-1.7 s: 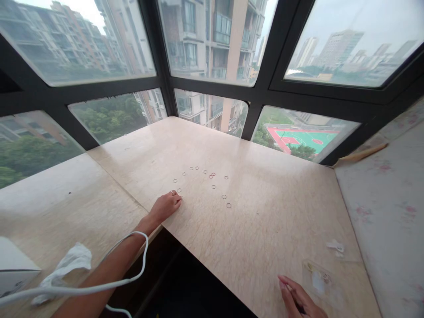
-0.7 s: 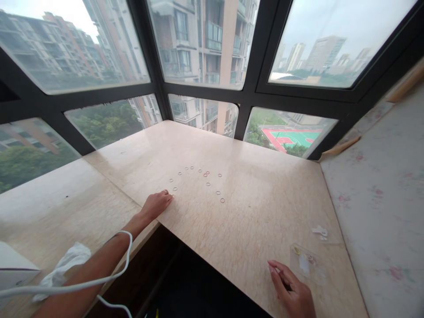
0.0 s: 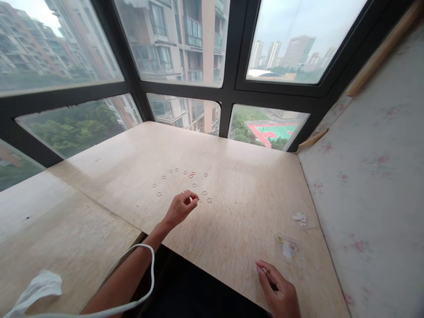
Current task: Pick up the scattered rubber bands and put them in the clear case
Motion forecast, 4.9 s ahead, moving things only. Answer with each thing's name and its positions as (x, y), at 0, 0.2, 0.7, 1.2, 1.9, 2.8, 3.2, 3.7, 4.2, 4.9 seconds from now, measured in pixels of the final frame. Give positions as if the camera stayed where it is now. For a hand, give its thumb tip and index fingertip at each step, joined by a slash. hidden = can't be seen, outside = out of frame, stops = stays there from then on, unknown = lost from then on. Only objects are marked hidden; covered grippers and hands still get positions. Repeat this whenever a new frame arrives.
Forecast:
yellow rubber band: (199, 201) (226, 208) (297, 239) hidden hidden hidden hidden hidden hidden hidden
red rubber band: (209, 201) (209, 201) (209, 201) (209, 201) (209, 201) (214, 199) (216, 198) (237, 204) (276, 241) (289, 251)
left hand: (196, 200)/(197, 202) (224, 206)/(225, 209) (292, 237)/(296, 241) (269, 225)/(273, 226) (214, 217)/(218, 218) (208, 215)/(211, 216) (209, 214)/(212, 215) (210, 214)/(212, 215) (212, 214)/(213, 214) (214, 215)/(214, 215)
right hand: (259, 270)/(254, 265) (260, 267)/(253, 263) (264, 264)/(255, 259) (264, 265)/(255, 261) (224, 218)/(223, 215) (210, 202)/(210, 206) (214, 197)/(215, 197) (235, 209)/(236, 208) (274, 238)/(273, 237) (291, 254)/(286, 249)

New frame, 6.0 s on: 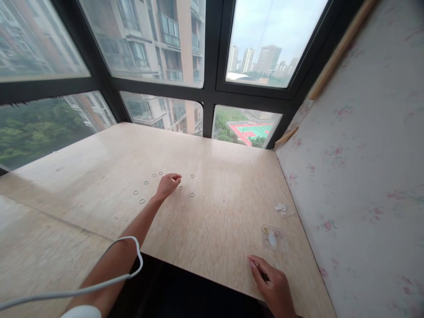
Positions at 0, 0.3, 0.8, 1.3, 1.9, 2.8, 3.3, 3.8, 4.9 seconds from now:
yellow-brown rubber band: (193, 176) (193, 176) (192, 177) (190, 178) (204, 179) (271, 231) hidden hidden hidden
red rubber band: (177, 179) (177, 179) (177, 179) (177, 179) (177, 179) (177, 179) (177, 179) (177, 179) (189, 181)
left hand: (180, 179)/(183, 179) (193, 176)/(193, 178) (191, 176)/(189, 179) (189, 178)/(187, 180) (203, 177)/(202, 179) (269, 230)/(269, 228) (216, 214)/(217, 215) (201, 210)/(203, 213) (201, 210)/(205, 210)
right hand: (252, 264)/(246, 259) (254, 264)/(249, 259) (254, 264)/(248, 259) (255, 263)/(249, 258) (256, 263)/(249, 259) (260, 262)/(252, 257) (254, 255)/(248, 253) (188, 192)/(187, 191) (190, 180)/(191, 181)

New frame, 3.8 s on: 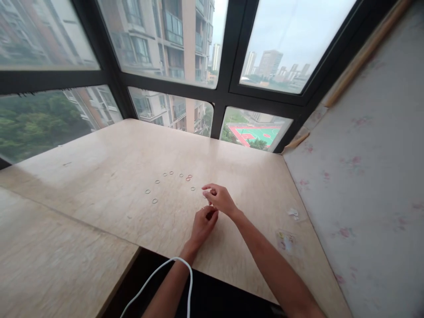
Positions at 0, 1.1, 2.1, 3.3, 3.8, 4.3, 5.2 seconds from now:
red rubber band: (188, 179) (206, 181) (289, 243) hidden hidden hidden hidden
red rubber band: (190, 177) (190, 177) (190, 177) (190, 177) (191, 175) (197, 176) (290, 240)
left hand: (217, 211)/(218, 214) (217, 211)/(220, 211) (221, 215)/(221, 215) (181, 176)/(181, 177) (192, 176)/(190, 180) (197, 177)/(195, 179) (290, 237)/(293, 241)
right hand: (205, 192)/(202, 191) (207, 180)/(207, 182) (292, 243)/(289, 244) (279, 262)/(271, 264) unknown

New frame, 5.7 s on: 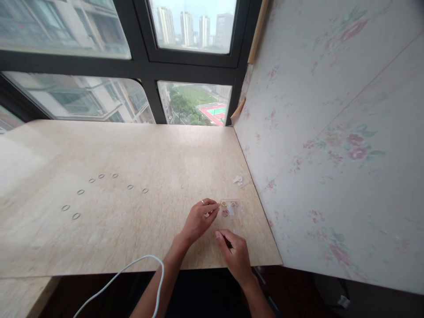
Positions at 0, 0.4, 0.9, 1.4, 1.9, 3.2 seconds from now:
green rubber band: (101, 177) (101, 177) (101, 177) (101, 177) (102, 182) (175, 210)
left hand: (218, 209)/(224, 208) (171, 210)/(157, 229) (123, 223)/(117, 244) (115, 224)/(121, 241) (116, 224)/(120, 242) (130, 223)/(122, 242)
right hand: (218, 234)/(214, 239) (215, 233)/(212, 237) (125, 197)/(128, 202) (95, 182)/(100, 178) (102, 182)/(101, 183) (172, 210)/(175, 215)

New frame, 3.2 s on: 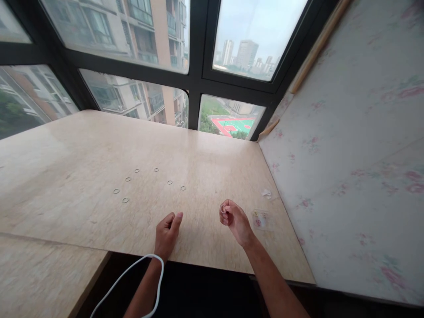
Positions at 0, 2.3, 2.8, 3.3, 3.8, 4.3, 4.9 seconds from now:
green rubber band: (170, 182) (170, 182) (163, 185) (175, 183) (211, 185) (258, 210) hidden
left hand: (180, 213)/(171, 230) (168, 186)/(170, 184) (162, 187)/(161, 188) (175, 182)/(173, 183) (214, 185)/(211, 183) (261, 210)/(260, 211) (269, 218)/(272, 220)

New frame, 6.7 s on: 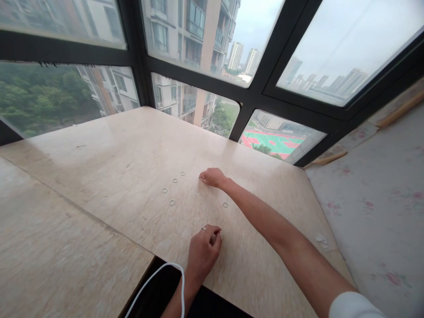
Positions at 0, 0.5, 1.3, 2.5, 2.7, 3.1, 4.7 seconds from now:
green rubber band: (200, 178) (211, 183) (253, 206) hidden hidden hidden hidden
dark green rubber band: (225, 205) (225, 205) (225, 205) (225, 205) (225, 205) (225, 205) (234, 208)
left hand: (217, 234)/(221, 233) (217, 233)/(221, 232) (219, 231)/(219, 230) (222, 233)/(216, 228) (222, 232)/(216, 228) (225, 231)/(219, 229) (237, 207)/(234, 210)
right hand: (201, 179)/(203, 179) (214, 185)/(213, 184) (257, 209)/(255, 209) (344, 285)/(335, 285) (348, 291)/(338, 290) (317, 304)/(305, 298) (318, 309)/(304, 301)

